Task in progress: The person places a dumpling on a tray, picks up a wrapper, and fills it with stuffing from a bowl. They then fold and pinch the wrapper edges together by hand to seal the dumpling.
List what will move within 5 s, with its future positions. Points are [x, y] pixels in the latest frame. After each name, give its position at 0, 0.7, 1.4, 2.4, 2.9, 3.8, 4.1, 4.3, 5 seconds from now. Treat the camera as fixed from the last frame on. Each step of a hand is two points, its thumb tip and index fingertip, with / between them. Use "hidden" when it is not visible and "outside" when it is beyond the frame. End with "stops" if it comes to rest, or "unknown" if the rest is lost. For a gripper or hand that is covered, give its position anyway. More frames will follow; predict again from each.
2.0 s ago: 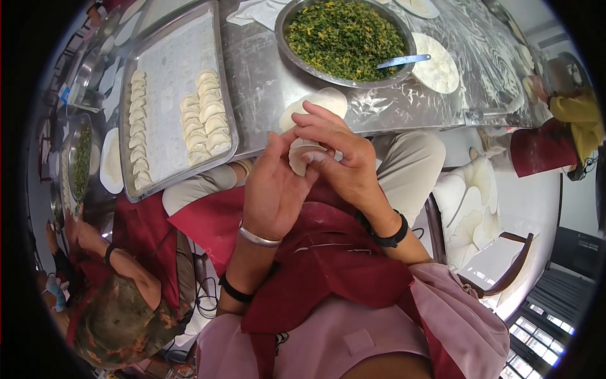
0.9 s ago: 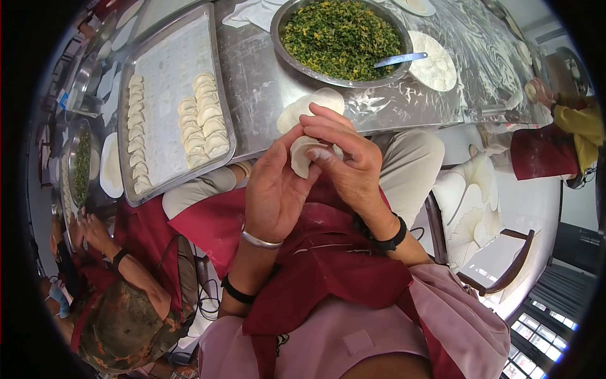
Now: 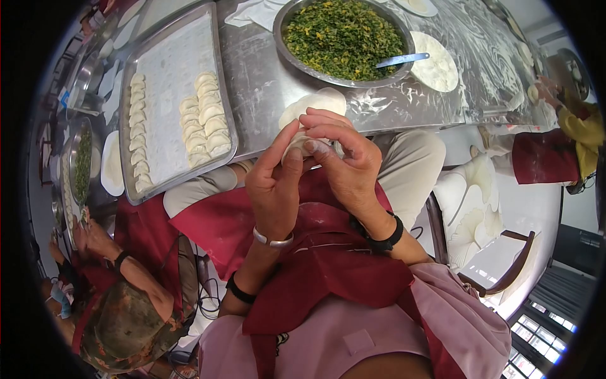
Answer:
pleated white dumpling: [302, 144] [305, 149] [303, 154] [291, 162] [287, 172] [290, 172] [293, 158] [296, 160] [297, 148]
left hand: [296, 149]/[297, 121] [297, 157]/[303, 128] [297, 161]/[303, 131] [293, 169]/[285, 130] [287, 173]/[278, 136] [293, 180]/[289, 142] [287, 179]/[289, 139] [279, 179]/[290, 132] [254, 156]/[293, 119]
right hand: [309, 146]/[309, 135] [311, 151]/[309, 141] [311, 152]/[312, 143] [301, 166]/[299, 153] [299, 172]/[287, 162] [288, 181]/[278, 160] [286, 172]/[279, 136] [291, 167]/[283, 130] [303, 148]/[307, 109]

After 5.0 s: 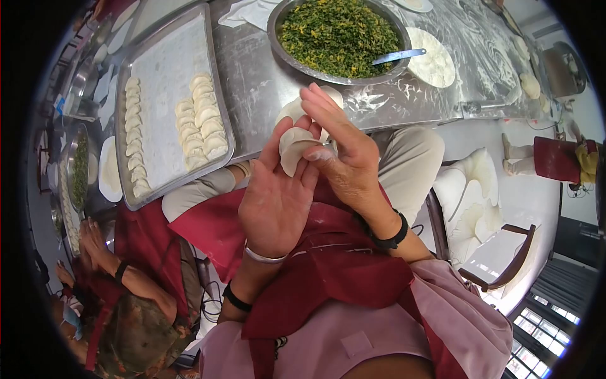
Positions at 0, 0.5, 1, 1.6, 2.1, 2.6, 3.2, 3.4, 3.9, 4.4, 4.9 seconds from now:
pleated white dumpling: [295, 149] [305, 148] [305, 158] [302, 174] [303, 159] [311, 172] [310, 163] [316, 162] [310, 149] [189, 133] [171, 163]
left hand: [251, 158]/[290, 119] [264, 156]/[299, 121] [269, 160]/[304, 126] [266, 161]/[303, 135] [274, 162]/[302, 133] [272, 156]/[313, 146] [271, 154]/[312, 138] [276, 155]/[313, 135] [278, 134]/[309, 122] [187, 137]/[186, 119] [171, 166]/[172, 152]
right hand: [301, 148]/[304, 108] [316, 145]/[315, 130] [309, 156]/[305, 142] [305, 167]/[299, 159] [306, 153]/[298, 142] [305, 163]/[296, 156] [308, 181]/[304, 133] [308, 179]/[310, 134] [332, 169]/[333, 144] [320, 166]/[317, 163] [324, 161]/[322, 161]

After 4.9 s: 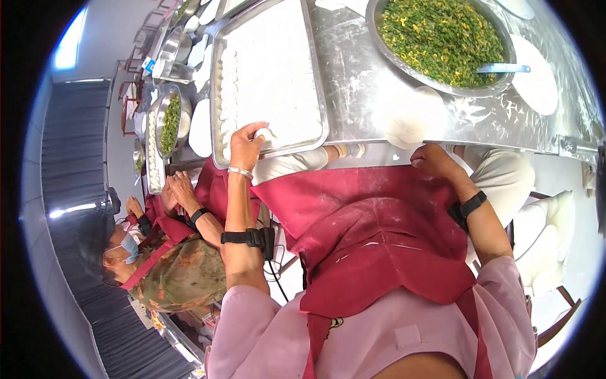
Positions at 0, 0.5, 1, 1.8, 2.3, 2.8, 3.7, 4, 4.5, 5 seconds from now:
stack of round dough wrappers: [413, 117] [413, 117] [413, 117] [413, 117] [413, 117] [401, 121] [398, 119] [393, 98] [385, 107] [394, 109]
left hand: [263, 138]/[266, 125] [262, 145]/[269, 131] [260, 143]/[270, 129] [264, 142]/[273, 131] [256, 138]/[262, 122] [394, 168]/[400, 160] [397, 145]/[404, 136] [381, 125]/[384, 110] [376, 111]/[367, 87] [387, 99]/[381, 82]
right hand: [416, 163]/[414, 161] [416, 168]/[416, 165] [410, 178]/[409, 172] [401, 191]/[402, 184] [407, 183]/[404, 174] [422, 121]/[426, 102] [420, 109]/[419, 92] [419, 104]/[419, 90] [436, 120]/[435, 109] [442, 126]/[436, 115]

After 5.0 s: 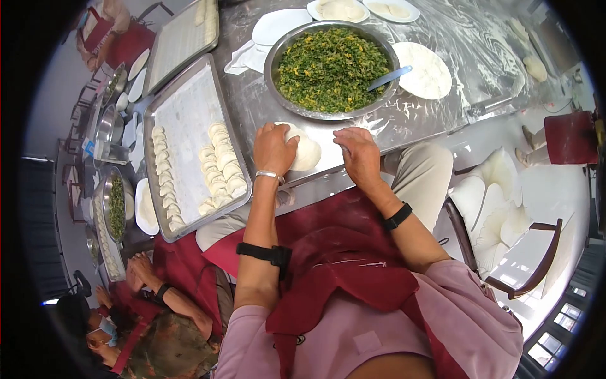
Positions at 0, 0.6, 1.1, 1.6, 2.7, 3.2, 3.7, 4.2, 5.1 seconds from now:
stack of round dough wrappers: [301, 149] [308, 151] [314, 157] [309, 152] [310, 156] [292, 165] stops
single round dough wrapper: hidden hidden hidden hidden [291, 147] [268, 136] [306, 180] [320, 203] [317, 198]
flat metal filling spatula: [390, 77] [390, 77] [390, 77] [390, 77] [390, 77] [390, 77] [390, 77] [377, 79] [339, 82]
left hand: [295, 142]/[286, 129] [305, 144]/[298, 127] [305, 155]/[301, 141] [309, 163]/[307, 158] [311, 163]/[306, 154] [246, 132]/[253, 127] [292, 173]/[302, 160] [305, 192]/[318, 184] [301, 188]/[316, 180]
right hand: [347, 148]/[338, 141] [345, 148]/[339, 140] [346, 147]/[340, 139] [347, 148]/[339, 140] [327, 153]/[322, 148] [334, 151]/[329, 143] [415, 85]/[419, 78] [376, 71]/[375, 67] [341, 75]/[340, 77]

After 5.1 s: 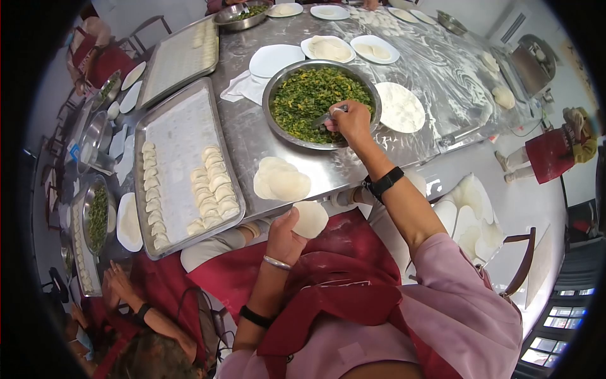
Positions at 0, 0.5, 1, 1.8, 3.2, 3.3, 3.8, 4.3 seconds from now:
single round dough wrapper: [308, 219] [279, 173] [286, 122] [295, 125] [298, 158] [299, 162] [301, 165] [310, 170]
flat metal filling spatula: [328, 117] [318, 115] [333, 104] [333, 131] [365, 122] [366, 124] [357, 123] [354, 120]
left hand: [294, 209]/[306, 203] [262, 162]/[276, 157] [270, 112]/[283, 106] [275, 115]/[291, 109] [275, 147]/[296, 142] [277, 150]/[296, 146] [281, 154]/[300, 149] [286, 157]/[309, 150]
right hand: [332, 110]/[331, 112] [335, 108]/[332, 107] [355, 99]/[349, 99] [354, 139]/[346, 128] [387, 113]/[382, 113] [382, 115]/[379, 116] [369, 116]/[380, 105] [325, 185]/[319, 173]

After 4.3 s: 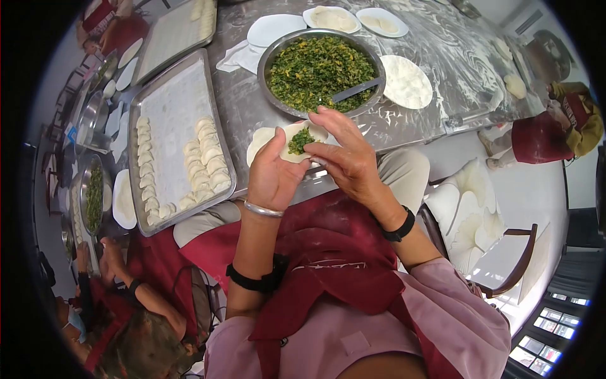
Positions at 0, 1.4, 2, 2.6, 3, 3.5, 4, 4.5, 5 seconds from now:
single round dough wrapper: [302, 142] [292, 140] [295, 143] [291, 150] [291, 155] [289, 157] [287, 144] [293, 149] [297, 153]
left hand: [276, 128]/[303, 121] [287, 144]/[283, 127] [290, 149]/[288, 129] [290, 149]/[290, 133] [289, 157]/[293, 135] [296, 159]/[291, 127] [291, 151]/[284, 127] [294, 153]/[294, 131] [298, 162]/[292, 131]
right hand: [318, 159]/[310, 146] [300, 144]/[302, 131] [298, 149]/[298, 129] [300, 153]/[297, 137] [299, 159]/[293, 145] [300, 157]/[290, 143] [298, 147]/[297, 135] [298, 153]/[290, 134] [298, 155]/[292, 140]

